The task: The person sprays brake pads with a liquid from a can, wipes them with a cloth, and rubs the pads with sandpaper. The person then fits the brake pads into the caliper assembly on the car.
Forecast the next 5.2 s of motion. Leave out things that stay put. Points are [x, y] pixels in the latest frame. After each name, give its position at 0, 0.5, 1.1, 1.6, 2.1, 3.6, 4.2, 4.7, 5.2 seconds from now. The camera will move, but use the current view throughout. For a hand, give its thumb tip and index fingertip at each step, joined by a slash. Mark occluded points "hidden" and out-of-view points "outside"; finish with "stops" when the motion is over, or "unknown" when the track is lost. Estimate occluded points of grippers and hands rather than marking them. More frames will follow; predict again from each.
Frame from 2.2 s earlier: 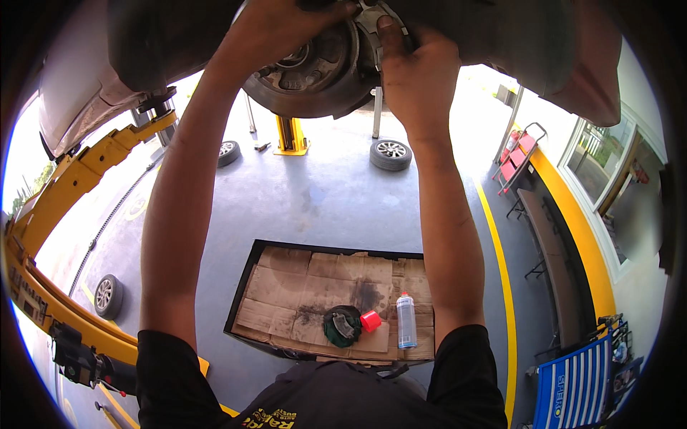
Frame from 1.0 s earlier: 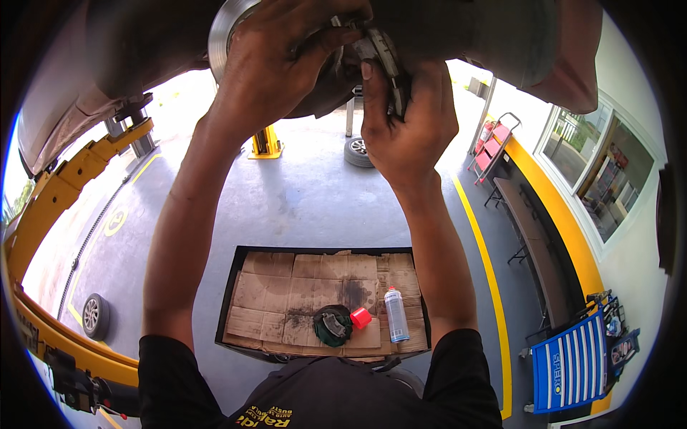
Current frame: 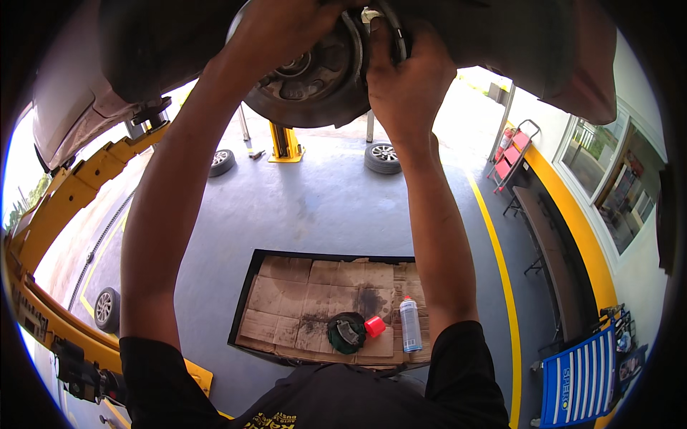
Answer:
brake pad: [386, 30] [378, 39] [381, 45] [412, 34] [381, 35] stops
left hand: outside [348, 6]/outside [342, 15]/outside [358, 7]/outside outside stops
right hand: [378, 23]/[392, 29] [367, 32]/[386, 42] [369, 39]/[385, 40] [422, 28]/[420, 25] [375, 31]/[391, 29] [381, 16]/[389, 23] outside [374, 25]/[386, 28] [369, 19]/[379, 20]

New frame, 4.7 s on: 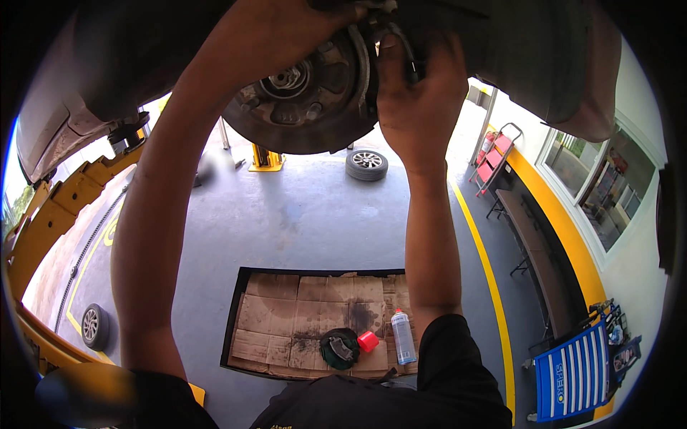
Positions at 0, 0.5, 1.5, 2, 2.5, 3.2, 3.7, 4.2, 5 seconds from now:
brake pad: [395, 56] [394, 52] [388, 43] [384, 44] [380, 44] [384, 46] [387, 48] [389, 45] [386, 78]
left hand: [371, 9]/outside [368, 10]/outside [354, 10]/outside [350, 17]/outside [333, 15]/outside [336, 13]/outside [346, 18]/outside [356, 17]/outside [372, 13]/outside
right hand: [386, 39]/[398, 43] [383, 33]/[392, 33] [381, 29]/[386, 34] [379, 32]/[385, 33] [380, 34]/[393, 28] [379, 33]/[392, 33] [380, 28]/[393, 34] [379, 38]/[395, 39] [394, 56]/[416, 75]

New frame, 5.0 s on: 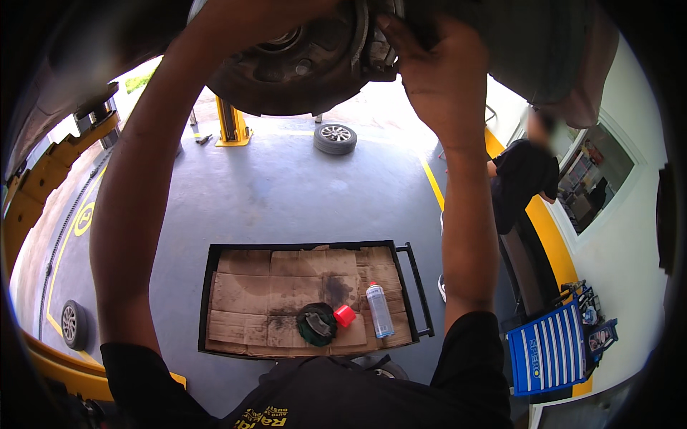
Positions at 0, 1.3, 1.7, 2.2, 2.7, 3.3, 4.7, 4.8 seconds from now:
brake pad: [318, 323] [318, 323] [322, 323] [303, 307] [285, 297] [284, 300] [293, 301] [295, 299]
dark green cloth: [317, 325] [317, 325] [317, 325] [316, 319] [311, 297] [303, 306] [267, 340] [267, 340]
dark gray sandpaper: hidden hidden hidden hidden [311, 328] [311, 328] [298, 289] [308, 288]
left hand: outside [206, 195]/[207, 183] [316, 323]/[321, 310] [311, 312]/[309, 310] [281, 292]/[297, 293] [277, 294]/[291, 294] [288, 293]/[302, 290] [283, 292]/[299, 291]

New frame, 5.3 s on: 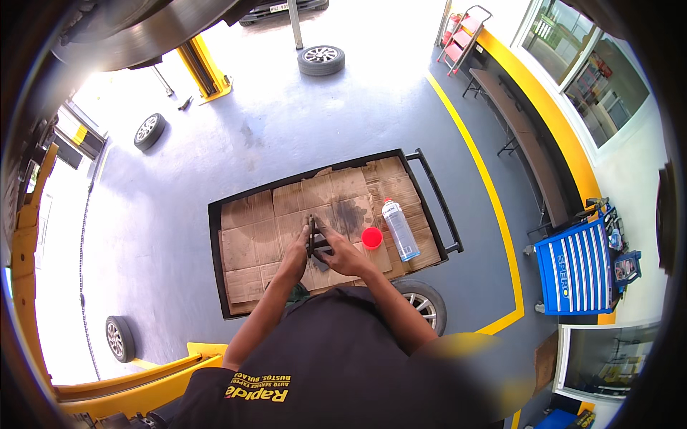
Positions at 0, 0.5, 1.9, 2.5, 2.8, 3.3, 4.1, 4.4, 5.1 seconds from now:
brake pad: [313, 236] [370, 209] [433, 226] [432, 244] [429, 242] [417, 243] [429, 211] [558, 174] hidden
black cart lined with cardboard: [324, 231] [324, 231] [325, 230] [326, 236] [324, 235] [329, 220] [353, 250] stops
left hand: [306, 230]/[312, 224] [274, 280]/[270, 267] [218, 309]/[224, 313] [221, 270]/[224, 280] [221, 263]/[220, 273] [224, 250]/[209, 247] [333, 236]/[328, 228] [494, 354]/[508, 352] unknown
right hand: [315, 254]/[314, 219] [367, 210]/[365, 201] [430, 220]/[431, 225] [425, 249]/[430, 237] [427, 249]/[430, 235] [414, 249]/[419, 239] [424, 211]/[424, 209] [540, 170]/[533, 137] unknown

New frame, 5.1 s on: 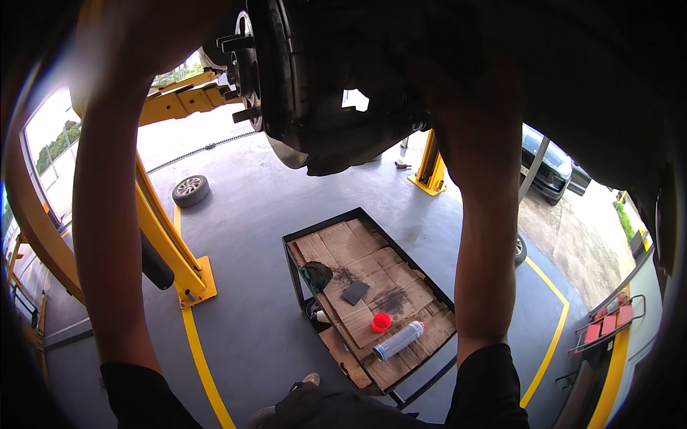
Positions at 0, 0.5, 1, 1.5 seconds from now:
right hand: [402, 51]/[406, 54] [380, 51]/[375, 29] [368, 34]/[362, 17] [363, 34]/[365, 17]

